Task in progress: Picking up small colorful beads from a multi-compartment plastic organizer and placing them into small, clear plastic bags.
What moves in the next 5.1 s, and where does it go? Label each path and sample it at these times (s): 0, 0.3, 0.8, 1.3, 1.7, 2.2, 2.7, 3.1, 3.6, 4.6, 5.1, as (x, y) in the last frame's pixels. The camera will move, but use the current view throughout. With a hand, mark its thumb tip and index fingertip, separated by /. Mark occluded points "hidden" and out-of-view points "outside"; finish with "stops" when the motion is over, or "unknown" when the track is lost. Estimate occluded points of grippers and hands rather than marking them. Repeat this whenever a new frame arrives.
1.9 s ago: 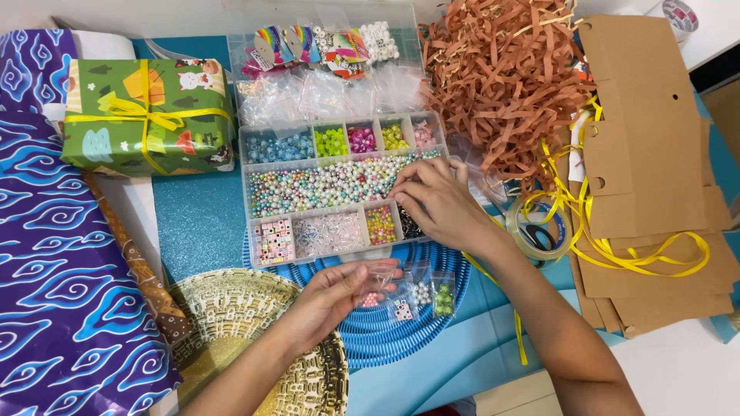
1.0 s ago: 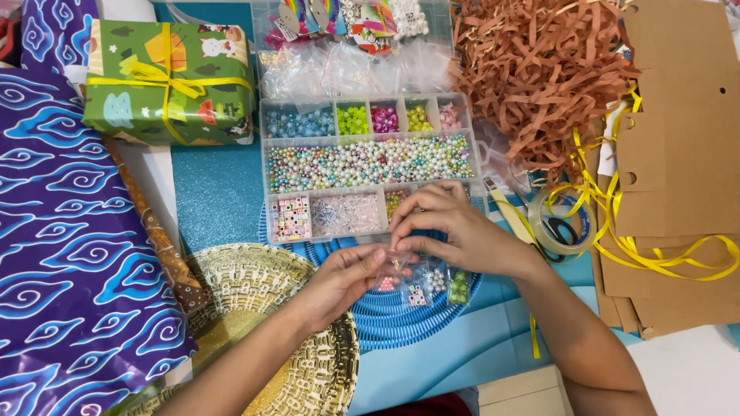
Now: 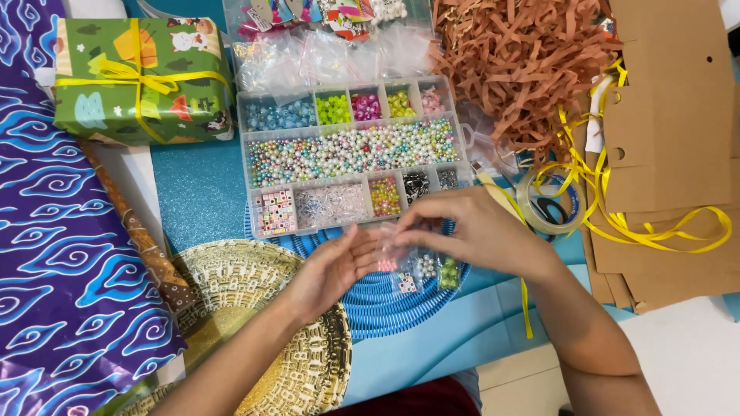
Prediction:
left hand: (357, 226)/(398, 229) (369, 239)/(402, 242) (378, 250)/(401, 237) (378, 253)/(402, 229) (371, 244)/(400, 232) (373, 241)/(398, 236) (378, 243)/(400, 237) (375, 238)/(401, 238) (376, 242)/(399, 241) (375, 250)/(401, 240) (375, 251)/(402, 238)
right hand: (397, 244)/(398, 238) (389, 241)/(385, 236) (360, 200)/(355, 200) (298, 178)/(299, 166) (277, 169)/(269, 162) (295, 165)/(306, 156) (391, 231)/(385, 226) (390, 243)/(392, 240) (390, 243)/(389, 242) (318, 175)/(311, 173) (319, 169)/(312, 162)

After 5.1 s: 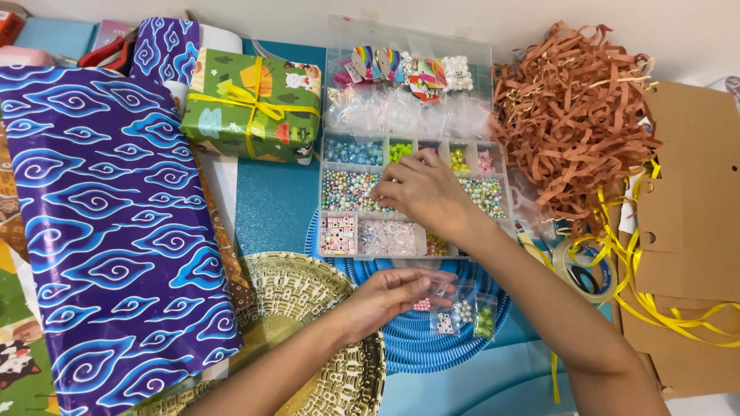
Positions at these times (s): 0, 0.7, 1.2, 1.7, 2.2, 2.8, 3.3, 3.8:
left hand: (430, 285)/(452, 278) (430, 286)/(451, 278) (428, 284)/(447, 279) (429, 280)/(447, 280) (423, 272)/(445, 276) (425, 276)/(447, 278) (430, 282)/(440, 278) (427, 289)/(435, 282)
right hand: (381, 202)/(376, 195) (394, 191)/(378, 189) (398, 209)/(405, 204) (443, 272)/(441, 270) (457, 244)/(446, 237) (419, 186)/(392, 179) (441, 288)/(436, 278) (436, 284)/(434, 274)

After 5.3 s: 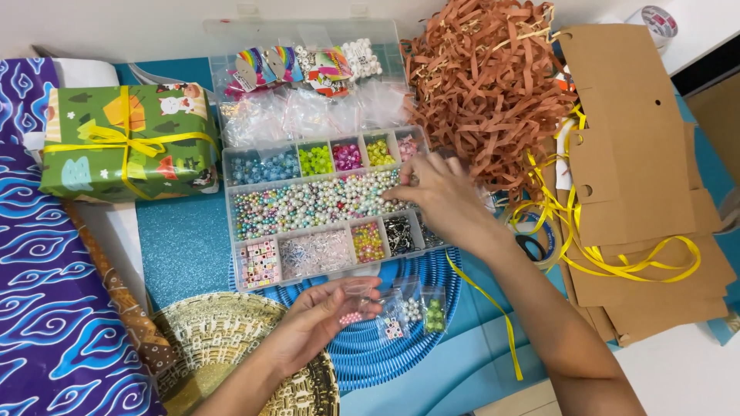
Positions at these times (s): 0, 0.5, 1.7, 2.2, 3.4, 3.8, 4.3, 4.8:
right hand: (431, 195)/(384, 198) (436, 190)/(384, 189) (442, 183)/(378, 178) (406, 194)/(373, 192) (400, 192)/(387, 196) (385, 204)/(388, 194) (368, 276)/(359, 278) (370, 276)/(359, 278)

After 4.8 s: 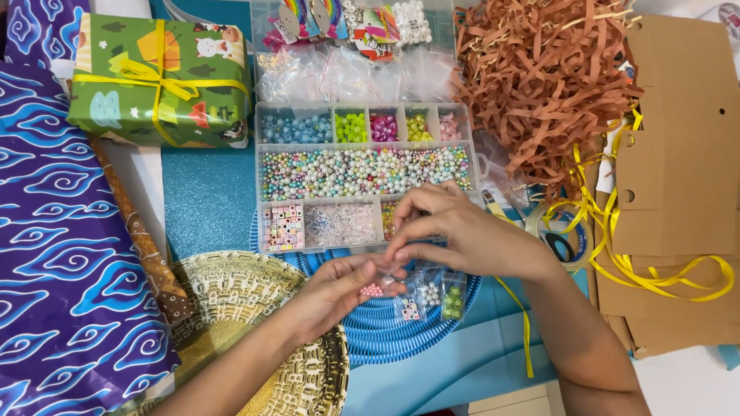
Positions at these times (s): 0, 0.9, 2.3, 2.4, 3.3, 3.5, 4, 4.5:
small clear plastic bag of pink beads: (377, 280) (397, 274) stops
left hand: (378, 269)/(403, 261) (395, 242)/(426, 249) (387, 246)/(423, 262) stops
right hand: (402, 260)/(388, 259) (473, 163)/(471, 155) (496, 162)/(455, 171) (496, 161)/(467, 182) (471, 178)/(457, 194) (469, 180)/(452, 191) (467, 181)/(460, 195) (464, 187)/(466, 194)

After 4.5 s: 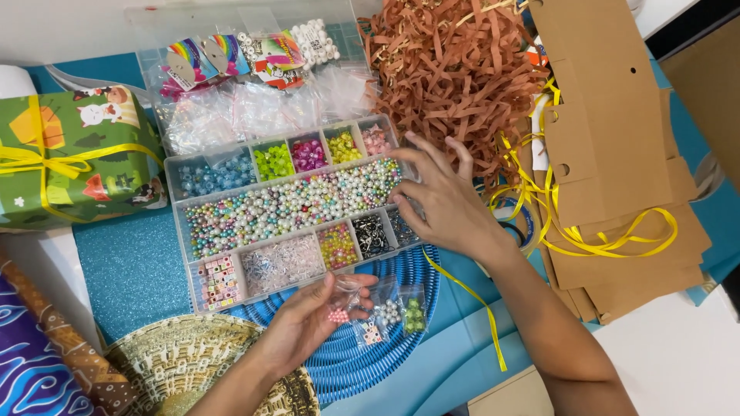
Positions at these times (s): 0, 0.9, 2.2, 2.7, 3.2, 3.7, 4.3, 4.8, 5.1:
right hand: (395, 197)/(402, 202) (396, 199)/(397, 205) (402, 198)/(399, 202) (399, 198)/(399, 197) (348, 280)/(347, 278) (406, 191)/(387, 200) (375, 207)/(349, 186) (386, 189)/(373, 208) (384, 195)/(376, 206)

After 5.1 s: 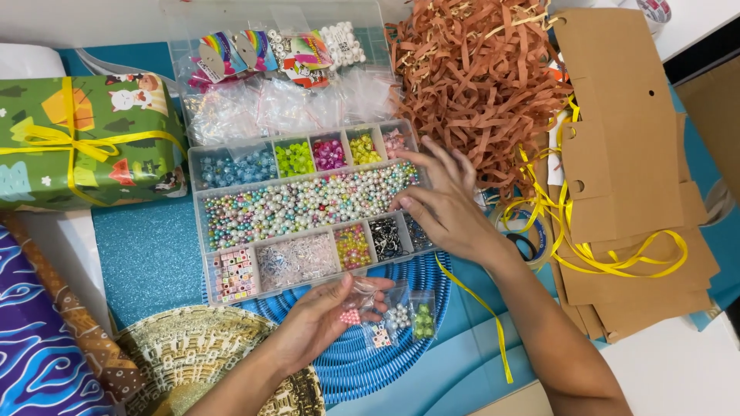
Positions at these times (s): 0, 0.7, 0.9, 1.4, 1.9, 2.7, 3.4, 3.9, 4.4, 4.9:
right hand: (403, 201)/(392, 211) (407, 203)/(402, 210) (408, 202)/(403, 205) (404, 205)/(406, 205) (407, 203)/(411, 202) (368, 272)/(367, 274) (390, 206)/(375, 209) (391, 205)/(377, 215) (385, 214)/(369, 215) (380, 215)/(377, 211)

